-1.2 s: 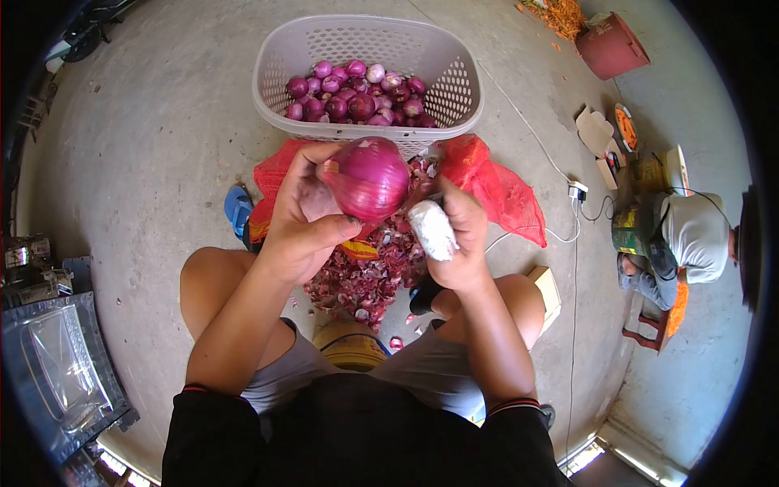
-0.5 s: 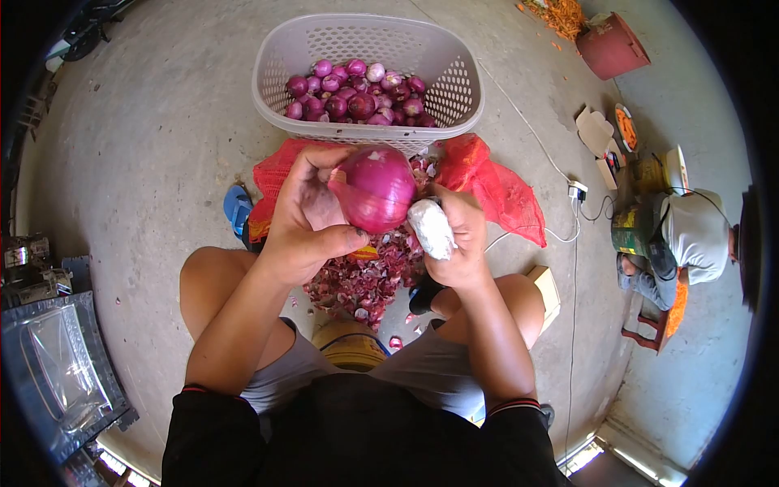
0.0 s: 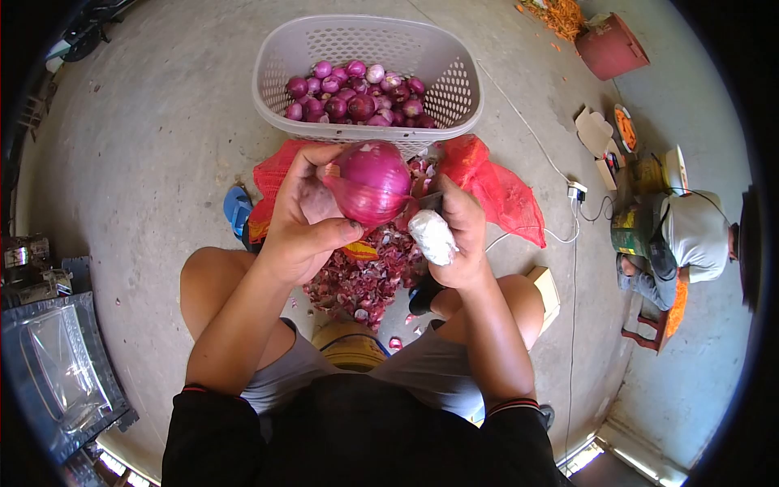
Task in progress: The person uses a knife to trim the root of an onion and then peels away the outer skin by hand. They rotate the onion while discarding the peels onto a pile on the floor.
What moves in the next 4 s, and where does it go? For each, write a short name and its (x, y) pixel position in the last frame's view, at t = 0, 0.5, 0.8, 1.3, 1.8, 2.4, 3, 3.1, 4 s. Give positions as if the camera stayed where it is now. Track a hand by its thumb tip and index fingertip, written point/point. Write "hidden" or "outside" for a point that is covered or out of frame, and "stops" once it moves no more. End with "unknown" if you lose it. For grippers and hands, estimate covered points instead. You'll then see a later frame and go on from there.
large red onion: (373, 184) (372, 181) (371, 182) (371, 183) (360, 173) (368, 179) (362, 174) stops
small blue-handled knife: (428, 201) (425, 195) (426, 194) (427, 199) (419, 226) (427, 197) (445, 195) (454, 199) (453, 221)
right hand: (397, 227)/(408, 213) (393, 217)/(407, 205) (391, 217)/(404, 205) (392, 220)/(404, 212) (388, 241)/(404, 220) (394, 219)/(413, 211) (395, 208)/(426, 199) (399, 204)/(429, 179) (400, 210)/(449, 176)

